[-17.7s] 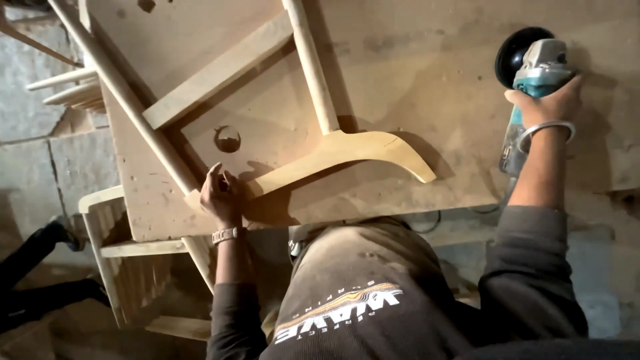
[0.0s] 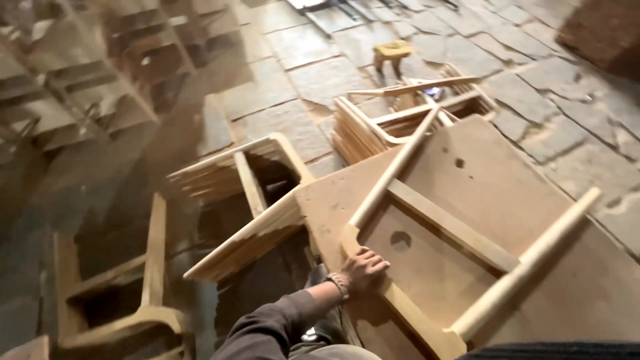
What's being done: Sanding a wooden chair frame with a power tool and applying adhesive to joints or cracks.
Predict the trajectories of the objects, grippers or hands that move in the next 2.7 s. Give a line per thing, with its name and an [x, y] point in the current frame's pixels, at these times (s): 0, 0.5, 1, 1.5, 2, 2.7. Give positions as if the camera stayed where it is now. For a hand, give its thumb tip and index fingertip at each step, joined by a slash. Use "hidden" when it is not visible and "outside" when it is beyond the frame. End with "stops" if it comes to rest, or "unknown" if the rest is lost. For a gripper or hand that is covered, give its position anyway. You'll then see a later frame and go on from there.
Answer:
left hand: [380, 275]/[385, 265] [387, 276]/[395, 267] [399, 310]/[409, 288] [428, 338]/[438, 322] [424, 341]/[431, 320] [423, 341]/[425, 318]

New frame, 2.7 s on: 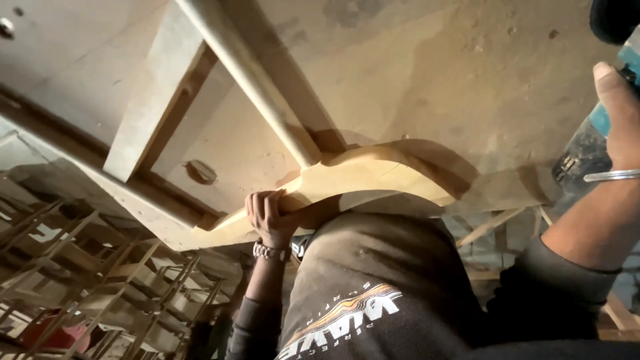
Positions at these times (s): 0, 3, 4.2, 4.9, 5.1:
left hand: [309, 196]/[282, 193] [218, 245]/[208, 243] [180, 232]/[158, 241] [187, 256]/[162, 257] [184, 254]/[163, 249]

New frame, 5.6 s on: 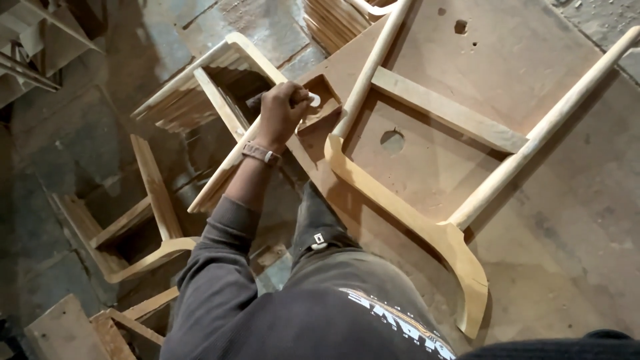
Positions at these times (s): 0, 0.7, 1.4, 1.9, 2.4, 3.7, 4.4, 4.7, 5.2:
small white glue bottle: [312, 100] [478, 250] [501, 271] [505, 285] [406, 321] [402, 315] [418, 317] [435, 325] [447, 299]
small thin wood chip: hidden [468, 196] [477, 205] [457, 224] hidden hidden hidden hidden hidden
left hand: [309, 101]/[303, 92] [471, 220]/[468, 195] [473, 218]/[483, 206] [458, 234]/[468, 210] [395, 237]/[403, 231] [379, 231]/[385, 234] [381, 235]/[389, 231] [389, 231]/[395, 227] [418, 235]/[423, 220]
right hand: [616, 263]/[622, 259] [450, 251]/[477, 216] [439, 244]/[462, 223] [435, 239]/[459, 221] [395, 236]/[403, 217] [389, 234]/[394, 224] [388, 235]/[395, 225] [393, 235]/[398, 224] [410, 236]/[415, 223]

